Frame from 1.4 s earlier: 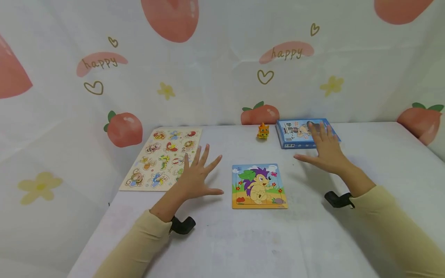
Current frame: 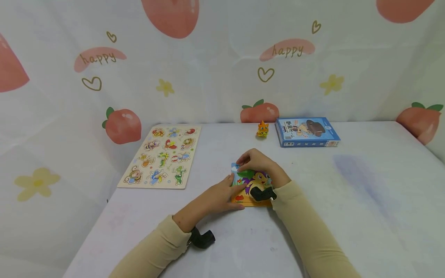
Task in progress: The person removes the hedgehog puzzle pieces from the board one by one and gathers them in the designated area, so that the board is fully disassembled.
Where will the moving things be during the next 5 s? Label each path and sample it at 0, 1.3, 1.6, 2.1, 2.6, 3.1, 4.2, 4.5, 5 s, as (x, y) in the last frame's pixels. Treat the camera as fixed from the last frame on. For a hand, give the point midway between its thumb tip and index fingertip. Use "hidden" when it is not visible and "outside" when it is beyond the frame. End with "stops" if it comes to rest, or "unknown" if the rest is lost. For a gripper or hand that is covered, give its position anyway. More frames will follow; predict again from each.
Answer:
sky and green leaf corner puzzle piece: (241, 172) (242, 171) (242, 172) (244, 171) (254, 165) (280, 163) (295, 167) stops
right hand: (235, 168) (235, 169) (238, 167) (239, 166) (253, 160) (279, 158) (293, 162) stops

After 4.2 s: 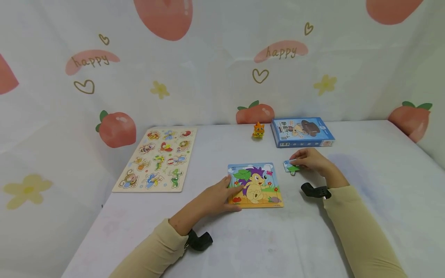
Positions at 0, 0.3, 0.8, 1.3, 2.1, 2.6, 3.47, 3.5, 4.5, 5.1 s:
green leaf and purple spikes puzzle piece: (252, 171) (252, 171) (252, 171) (252, 171) (252, 171) (252, 173) (252, 173) (252, 173) (250, 171) (262, 162)
right hand: (289, 162) (289, 163) (290, 164) (291, 162) (255, 159) (244, 169) (245, 170) (245, 170) (250, 167) (261, 157)

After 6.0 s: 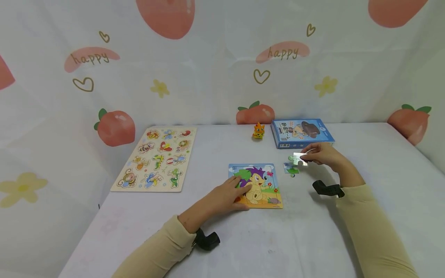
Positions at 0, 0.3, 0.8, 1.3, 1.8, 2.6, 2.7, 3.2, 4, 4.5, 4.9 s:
green leaf and purple spikes puzzle piece: (298, 159) (313, 163) (316, 167) (315, 169) (314, 169) (313, 169) (314, 169) (314, 169) (317, 170) stops
right hand: (300, 156) (314, 159) (316, 161) (316, 166) (315, 168) (314, 168) (314, 167) (313, 165) (282, 158) (261, 164) (259, 170)

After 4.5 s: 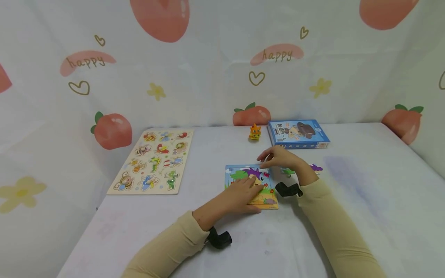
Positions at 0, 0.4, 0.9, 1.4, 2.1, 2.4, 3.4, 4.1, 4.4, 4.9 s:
hedgehog eye and butterfly corner puzzle piece: (263, 174) (263, 175) (263, 175) (264, 173) (269, 169) (284, 167) (330, 167) (338, 168) stops
right hand: (257, 165) (255, 171) (255, 171) (260, 169) (268, 164) (281, 161) (331, 159) (337, 161) stops

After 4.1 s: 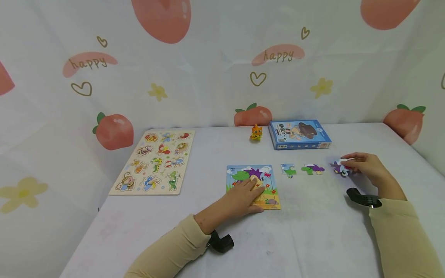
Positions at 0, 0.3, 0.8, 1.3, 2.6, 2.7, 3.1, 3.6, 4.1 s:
right hand: (339, 162) (339, 162) (341, 163) (335, 155) (241, 168) (239, 171) (238, 181) stops

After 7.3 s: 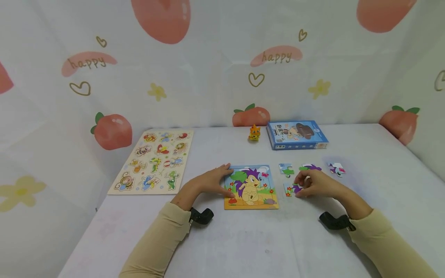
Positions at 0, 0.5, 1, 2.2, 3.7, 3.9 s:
beige hedgehog body puzzle piece: (250, 186) (250, 186) (250, 186) (250, 186) (274, 178) (286, 179)
left hand: (233, 183) (240, 197) (241, 208) stops
right hand: (295, 191) (285, 179) (258, 171) (244, 181) (269, 169) (279, 170)

